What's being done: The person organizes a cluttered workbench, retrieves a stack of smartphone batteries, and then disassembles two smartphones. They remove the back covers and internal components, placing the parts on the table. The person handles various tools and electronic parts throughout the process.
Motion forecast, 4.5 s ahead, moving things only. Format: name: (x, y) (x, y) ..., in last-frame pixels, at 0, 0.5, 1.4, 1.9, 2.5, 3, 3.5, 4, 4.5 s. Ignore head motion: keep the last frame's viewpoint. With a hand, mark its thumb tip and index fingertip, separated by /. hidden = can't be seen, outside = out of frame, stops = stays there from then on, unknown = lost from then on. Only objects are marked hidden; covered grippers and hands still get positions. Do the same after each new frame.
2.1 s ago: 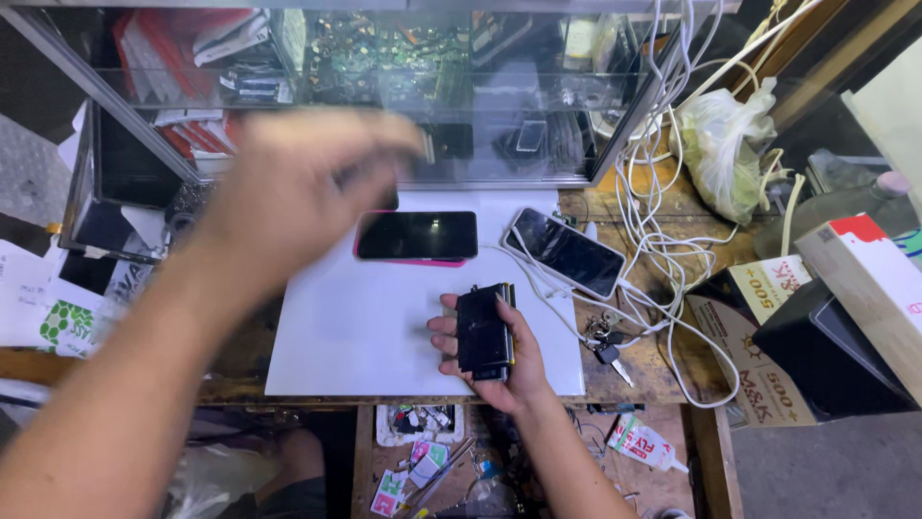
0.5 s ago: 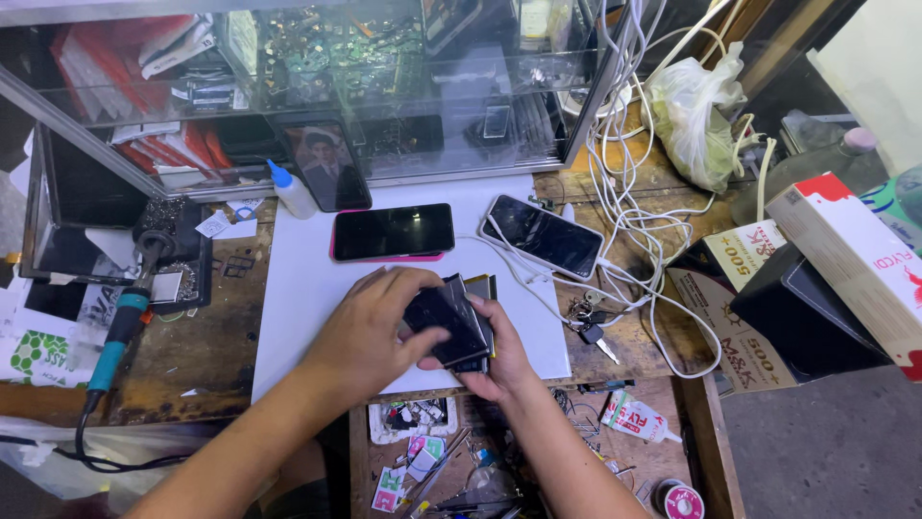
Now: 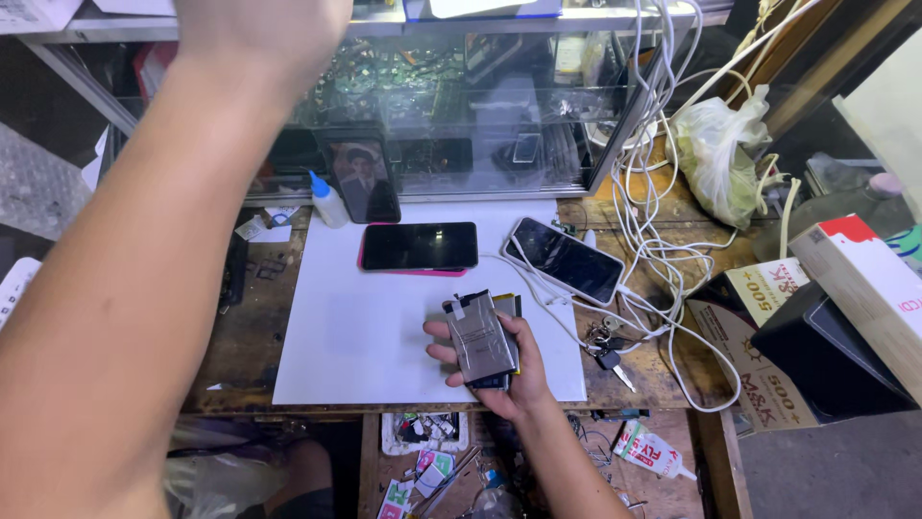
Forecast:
yellow-edged silver battery: (509, 310) (508, 307) (488, 332) (484, 342) hidden hidden hidden hidden hidden
slim black phone battery: hidden hidden hidden hidden (486, 342) (486, 346) (475, 347) (412, 186) hidden
right hand: (507, 313)/(450, 308) (505, 314)/(448, 310) (513, 299)/(444, 302) (513, 303)/(435, 313) (517, 299)/(446, 310) (516, 304)/(442, 309) (512, 305)/(433, 329) (516, 302)/(433, 321) (521, 303)/(440, 321)

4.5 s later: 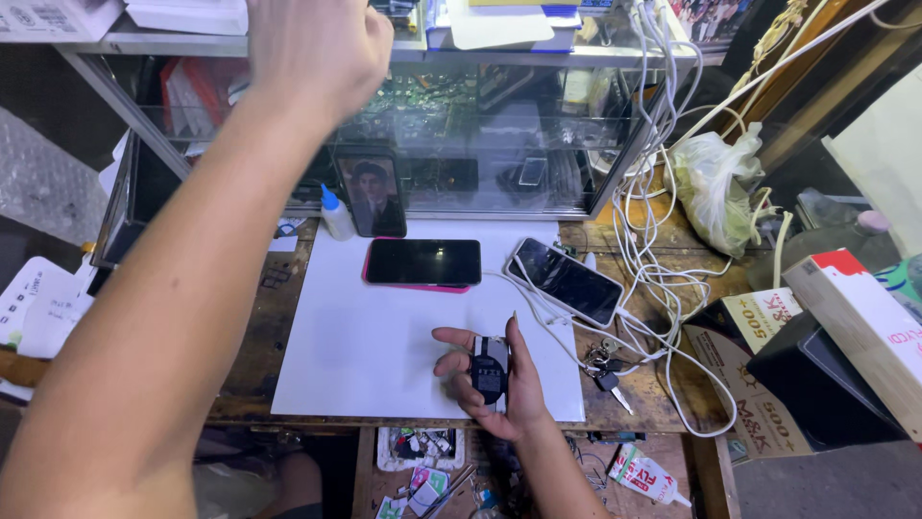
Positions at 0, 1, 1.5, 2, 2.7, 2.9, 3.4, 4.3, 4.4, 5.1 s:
right hand: (520, 315)/(440, 331) (511, 319)/(434, 318) (497, 325)/(430, 325) (494, 326)/(431, 324) outside/(415, 450) (538, 361)/(532, 327) (574, 241)/(598, 242) (577, 235)/(598, 241) (568, 239)/(589, 241) (586, 246)/(578, 243)

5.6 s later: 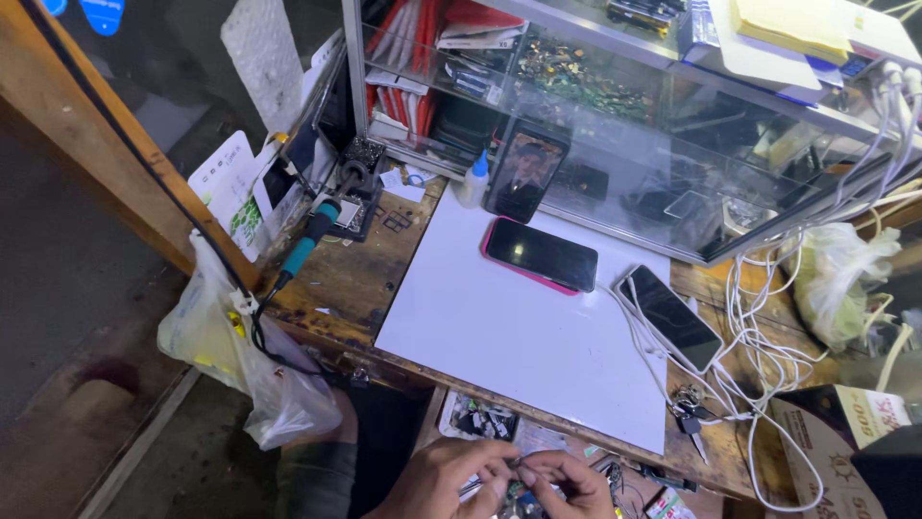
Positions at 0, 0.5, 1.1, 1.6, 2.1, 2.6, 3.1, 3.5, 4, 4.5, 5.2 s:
small green circuit board: (514, 464) hidden hidden (237, 249) (236, 250) (236, 252) (236, 252) (236, 252) (236, 252) (236, 252) hidden
blue phone without back cover: hidden hidden hidden hidden hidden hidden hidden hidden (440, 127) (420, 306) (586, 468)
grey-blue smartphone: hidden hidden hidden hidden hidden hidden hidden hidden (435, 119) (419, 298) hidden
black phone case: hidden hidden hidden hidden hidden hidden hidden hidden (435, 123) (417, 302) hidden
left hand: (501, 489)/(507, 456) (336, 290)/(350, 275) (198, 229)/(183, 232) (205, 232)/(197, 229) (281, 229)/(252, 220) (452, 131)/(434, 131) (452, 121)/(436, 132) (455, 107)/(450, 122) (424, 124)/(428, 149) (396, 342)/(398, 356) outside/(552, 512)
right hand: (535, 478)/(529, 461) (499, 478)/(496, 460) (500, 476)/(496, 459) (501, 476)/(497, 461) (503, 478)/(498, 463) (504, 475)/(502, 462) (502, 474)/(500, 459) (500, 472)/(500, 461) (492, 476)/(491, 460) (513, 461)/(511, 432) (626, 496)/(564, 415)

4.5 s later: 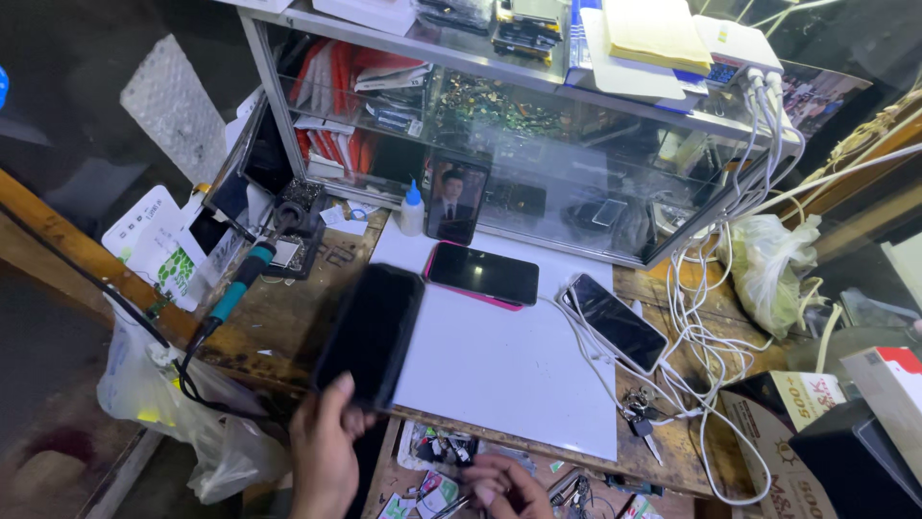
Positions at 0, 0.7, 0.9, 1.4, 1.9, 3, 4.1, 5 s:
blue phone without back cover: (369, 340) (538, 490) (545, 495) (558, 487) (538, 480) (494, 464) (478, 511) (464, 500)
grey-blue smartphone: (370, 332) hidden hidden hidden (590, 493) (604, 426) (548, 384) (548, 384)
black phone case: (369, 336) hidden hidden hidden (594, 499) (605, 426) (548, 385) (548, 385)
black disassembled phone frame: hidden (560, 492) (566, 501) (570, 491) (572, 504) (599, 434) (547, 391) (547, 391)
left hand: (344, 380)/(349, 393) outside outside outside/(509, 516) outside/(504, 486) outside/(471, 494) outside/(454, 507) (447, 482)/(453, 441)
right hand: (480, 490)/(479, 459) (573, 517)/(516, 438) (587, 518)/(518, 440) outside/(530, 454) outside/(523, 470) (581, 472)/(625, 397) (551, 502)/(541, 478) outside/(495, 483)

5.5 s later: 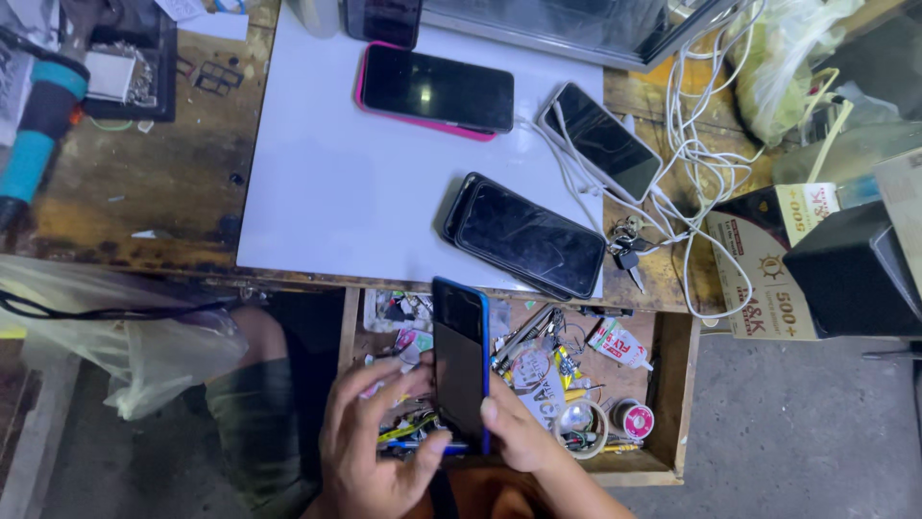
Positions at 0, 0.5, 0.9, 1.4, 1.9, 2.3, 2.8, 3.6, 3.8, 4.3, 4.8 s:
blue phone without back cover: (461, 365) (465, 363) (295, 277) (289, 281) (306, 208) (320, 199) stops
grey-blue smartphone: (529, 236) (529, 236) (518, 235) (647, 219) (614, 322) (541, 349) (466, 369) (474, 361) (472, 368) (460, 385) (546, 371)
black phone case: (527, 238) (527, 238) (518, 236) (646, 219) (613, 322) (541, 350) (466, 370) (471, 361) (469, 368) (456, 385) (453, 383)
left hand: (443, 427)/(399, 373) (399, 428)/(399, 402) (257, 360)/(242, 328) (253, 351)/(237, 320) (300, 289)/(309, 257) (381, 336)/(382, 304) (416, 362)/(427, 361) (425, 346)/(433, 366) (433, 341)/(445, 364) (440, 340)/(446, 359) (435, 349)/(429, 362)
right hand: (486, 408)/(431, 365) (456, 437)/(444, 349) (517, 292)/(552, 200) (683, 249)/(611, 194) (675, 338)/(568, 269) (516, 397)/(555, 312) (446, 413)/(491, 330) (443, 408)/(481, 327) (451, 411)/(483, 327) (445, 426)/(467, 343) (558, 403)/(520, 314)

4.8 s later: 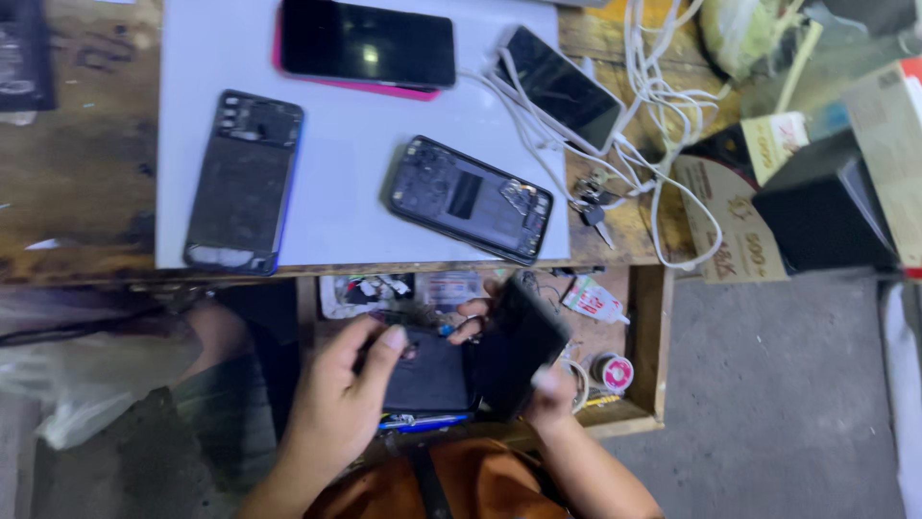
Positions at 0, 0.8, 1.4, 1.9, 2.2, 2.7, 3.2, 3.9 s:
grey-blue smartphone: (516, 347) (534, 347) (529, 345) (419, 386) (411, 389) (414, 366) (429, 366) (395, 328)
black phone case: (421, 369) (420, 396) (427, 397) (413, 387) (408, 392) (414, 366) (429, 366) (395, 328)
left hand: (401, 334)/(399, 347) (375, 354)/(384, 353) (380, 353)/(392, 354) (381, 341)/(398, 335) (386, 348)/(406, 354) (340, 336)/(367, 328) (370, 400)/(358, 429) (308, 365)/(324, 343)
right hand: (533, 378)/(490, 287) (592, 326)/(489, 286) (587, 332)/(487, 287) (417, 441)/(418, 333) (413, 445)/(413, 336) (481, 386)/(467, 368) (496, 379)/(488, 373) (537, 341)/(535, 309)

